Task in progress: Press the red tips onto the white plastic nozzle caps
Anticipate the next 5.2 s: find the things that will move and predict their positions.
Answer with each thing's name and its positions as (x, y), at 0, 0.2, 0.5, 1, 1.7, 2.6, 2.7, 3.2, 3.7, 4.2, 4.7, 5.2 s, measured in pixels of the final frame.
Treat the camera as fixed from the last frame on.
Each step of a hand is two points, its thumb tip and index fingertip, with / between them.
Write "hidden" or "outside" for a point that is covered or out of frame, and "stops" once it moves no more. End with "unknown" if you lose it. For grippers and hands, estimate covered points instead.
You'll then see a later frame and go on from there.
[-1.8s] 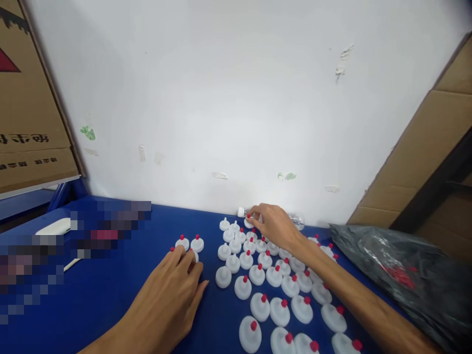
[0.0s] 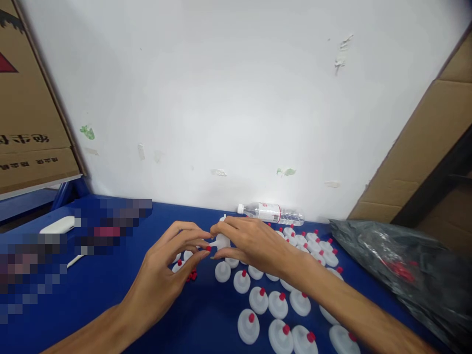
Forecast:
white plastic nozzle cap: (222, 242) (222, 242) (220, 245) (204, 252) (236, 241) (234, 246) (234, 246) hidden hidden hidden hidden hidden
white plastic nozzle cap: (228, 231) (228, 231) (228, 231) (228, 231) (228, 231) (228, 233) (231, 237) (222, 253) (222, 252) (221, 252) (219, 264) (235, 242)
small red tip: (208, 248) (209, 246) (211, 249) (224, 242) (237, 236) hidden hidden hidden hidden hidden hidden hidden
small red tip: hidden hidden hidden hidden hidden (207, 263) (206, 261) (207, 261) (207, 258) (207, 257) (219, 247) (229, 238)
left hand: (204, 249)/(210, 239) (204, 246)/(212, 247) (207, 248)/(205, 227) (209, 257)/(217, 245) (197, 267)/(197, 267) (201, 262)/(204, 270) (200, 260)/(203, 268) (203, 260)/(210, 265) (207, 259)/(207, 263) (208, 260)/(206, 265) (200, 262)/(195, 286) (197, 264)/(198, 271)
right hand: (213, 259)/(211, 236) (213, 258)/(212, 239) (212, 249)/(209, 241) (204, 253)/(202, 258) (234, 239)/(235, 242) (231, 232)/(229, 234) (227, 238)/(228, 236) (213, 275)/(218, 251) (213, 272)/(220, 251) (211, 278)/(216, 252) (195, 294)/(213, 260) (229, 242)/(231, 238)

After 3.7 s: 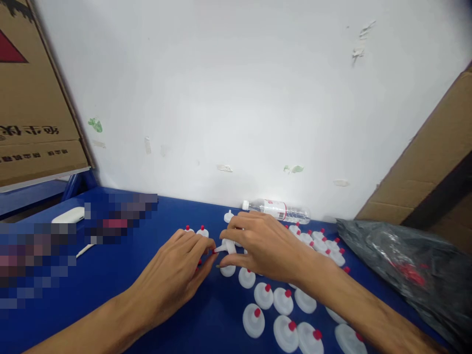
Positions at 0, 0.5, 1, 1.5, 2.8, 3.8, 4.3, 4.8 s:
white plastic nozzle cap: (228, 247) (228, 247) (227, 258) (241, 237) hidden hidden hidden hidden
white plastic nozzle cap: (228, 269) (228, 269) (228, 269) (228, 269) (228, 266) (230, 248) (229, 245) (226, 243)
small red tip: (214, 252) (214, 251) (225, 241) (235, 233) hidden hidden hidden hidden
left hand: (213, 253)/(213, 257) (215, 254)/(212, 259) (208, 256)/(202, 279) (204, 258)/(204, 264) (194, 259)/(198, 262) (189, 264)/(195, 265) (212, 252)/(215, 254) (210, 248)/(216, 243)
right hand: (219, 266)/(226, 246) (218, 272)/(223, 247) (204, 287)/(220, 254) (235, 237)/(238, 234) (228, 274)/(230, 264) (230, 260)/(229, 245) (225, 260)/(223, 244) (220, 257)/(219, 240)

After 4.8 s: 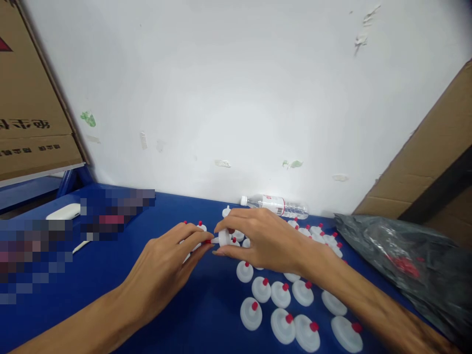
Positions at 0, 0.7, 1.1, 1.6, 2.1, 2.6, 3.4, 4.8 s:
white plastic nozzle cap: (223, 238) (216, 241) (215, 247) (215, 274) stops
small red tip: (209, 241) hidden hidden (215, 264) stops
small red tip: hidden hidden hidden hidden hidden (204, 243) (204, 233) (225, 227)
left hand: (207, 243)/(214, 238) (204, 242)/(201, 266) (203, 246)/(199, 262) (203, 261)/(204, 263) (196, 255)/(192, 258) (199, 244)/(202, 247) (198, 239)/(206, 236) (194, 263)/(194, 256)
right hand: (217, 253)/(216, 235) (207, 259)/(201, 233) (221, 220)/(216, 227) (216, 239)/(232, 253) (214, 243)/(222, 236) (221, 237)/(212, 232) (238, 237)/(205, 223) (230, 216)/(236, 231)

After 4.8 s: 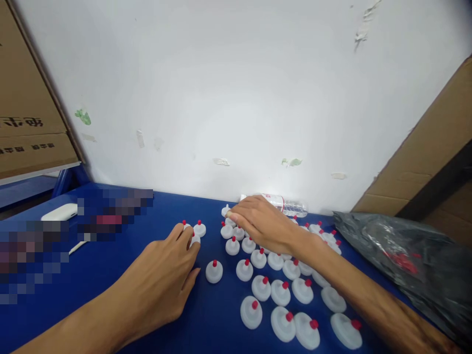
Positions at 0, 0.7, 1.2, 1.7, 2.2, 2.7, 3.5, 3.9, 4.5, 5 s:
white plastic nozzle cap: hidden hidden hidden (253, 206) (257, 257) (260, 293) (253, 314) (287, 261) (277, 266) (274, 277)
small red tip: hidden hidden hidden hidden hidden hidden (237, 311) (274, 264) (277, 264) (277, 272)
left hand: (193, 262)/(193, 256) (192, 263)/(191, 259) (185, 263)/(190, 261) (191, 262)/(192, 262) (211, 257)/(223, 252) (226, 277)/(240, 284) (233, 305)/(241, 322) (213, 267)/(234, 263) (201, 247)/(209, 255) (200, 238)/(203, 247)
right hand: (229, 215)/(236, 230) (225, 222)/(240, 239) (230, 220)/(238, 236) (236, 205)/(242, 206) (257, 267)/(246, 246) (260, 304)/(250, 285) (261, 339)/(249, 337) (293, 269)/(276, 256) (277, 268)/(275, 266) (276, 277)/(273, 280)

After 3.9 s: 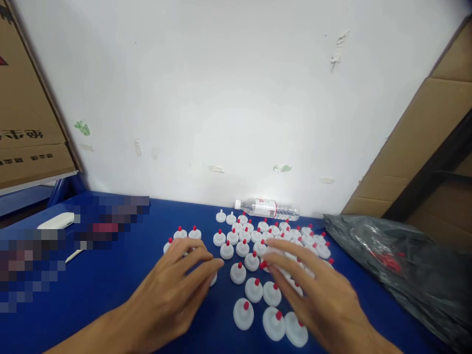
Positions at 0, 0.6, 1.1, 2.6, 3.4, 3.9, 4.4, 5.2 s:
white plastic nozzle cap: (274, 262) (268, 267) (265, 278) hidden hidden hidden hidden hidden
white plastic nozzle cap: (231, 219) (231, 219) (231, 219) (261, 279) (255, 292) (253, 313) (260, 296) (216, 226)
white plastic nozzle cap: (221, 216) (221, 216) (221, 216) (221, 216) (221, 216) (221, 216) (221, 216) (231, 213)
small red tip: (263, 265) (268, 265) (268, 273) hidden hidden hidden hidden hidden
small red tip: hidden hidden hidden hidden (220, 288) (239, 304) hidden hidden
left hand: (207, 270)/(226, 265) (195, 251)/(203, 259) (195, 243)/(198, 251) (168, 273)/(181, 276) (211, 291)/(218, 281) (231, 309)/(234, 302) unknown
right hand: (280, 269)/(265, 257) (268, 269)/(266, 268) (267, 278)/(264, 281) (266, 284)/(259, 264) (262, 299)/(250, 275) (262, 334)/(256, 297) (276, 311)/(267, 285) (308, 264)/(289, 262)

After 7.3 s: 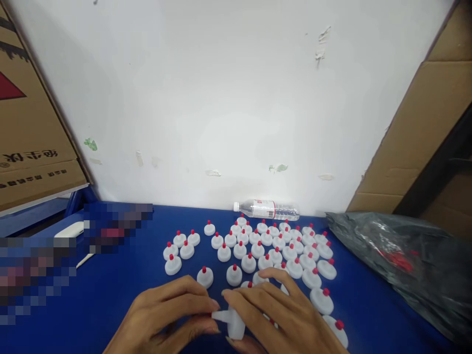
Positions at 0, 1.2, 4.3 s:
white plastic nozzle cap: (234, 322) (209, 303) hidden
left hand: (216, 322)/(218, 321) (196, 296)/(214, 299) (199, 220)/(181, 236)
right hand: (238, 327)/(228, 296) (312, 222)/(295, 215) unknown

